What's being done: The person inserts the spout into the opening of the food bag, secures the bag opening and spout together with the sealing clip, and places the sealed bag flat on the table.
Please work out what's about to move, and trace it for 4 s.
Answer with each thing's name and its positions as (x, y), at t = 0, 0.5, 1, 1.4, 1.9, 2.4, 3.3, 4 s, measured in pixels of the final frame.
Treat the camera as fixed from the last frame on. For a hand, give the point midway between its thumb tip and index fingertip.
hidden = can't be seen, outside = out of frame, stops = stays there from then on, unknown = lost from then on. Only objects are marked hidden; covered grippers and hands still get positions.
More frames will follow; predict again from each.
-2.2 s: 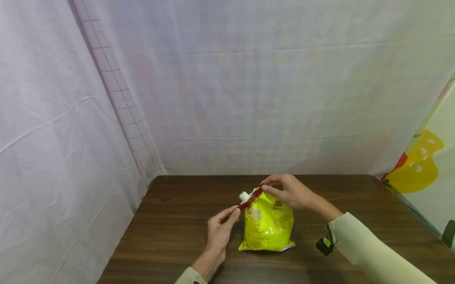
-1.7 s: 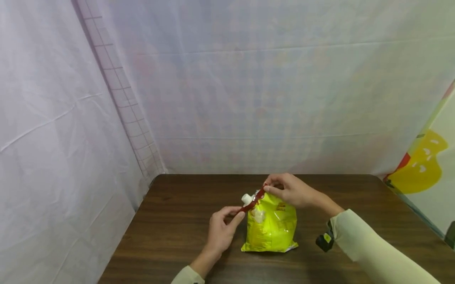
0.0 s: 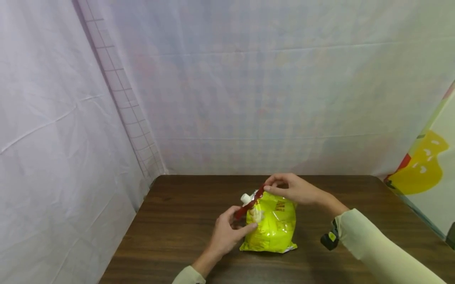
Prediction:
yellow food bag: (270, 223) (271, 222) (272, 222) (272, 222) (271, 221) (271, 221) (270, 233) (270, 236)
red sealing clip: (250, 204) (252, 203) (251, 203) (251, 203) (251, 202) (249, 202) (246, 213) (246, 220)
white plastic spout: (246, 200) (247, 199) (246, 199) (246, 199) (245, 199) (244, 198) (243, 209) (243, 216)
left hand: (258, 215) (259, 215) (259, 215) (258, 215) (258, 215) (258, 213) (256, 222) (255, 225)
right hand: (271, 187) (281, 195) (290, 201) (295, 210) (296, 219) (297, 218) (295, 228) (294, 230)

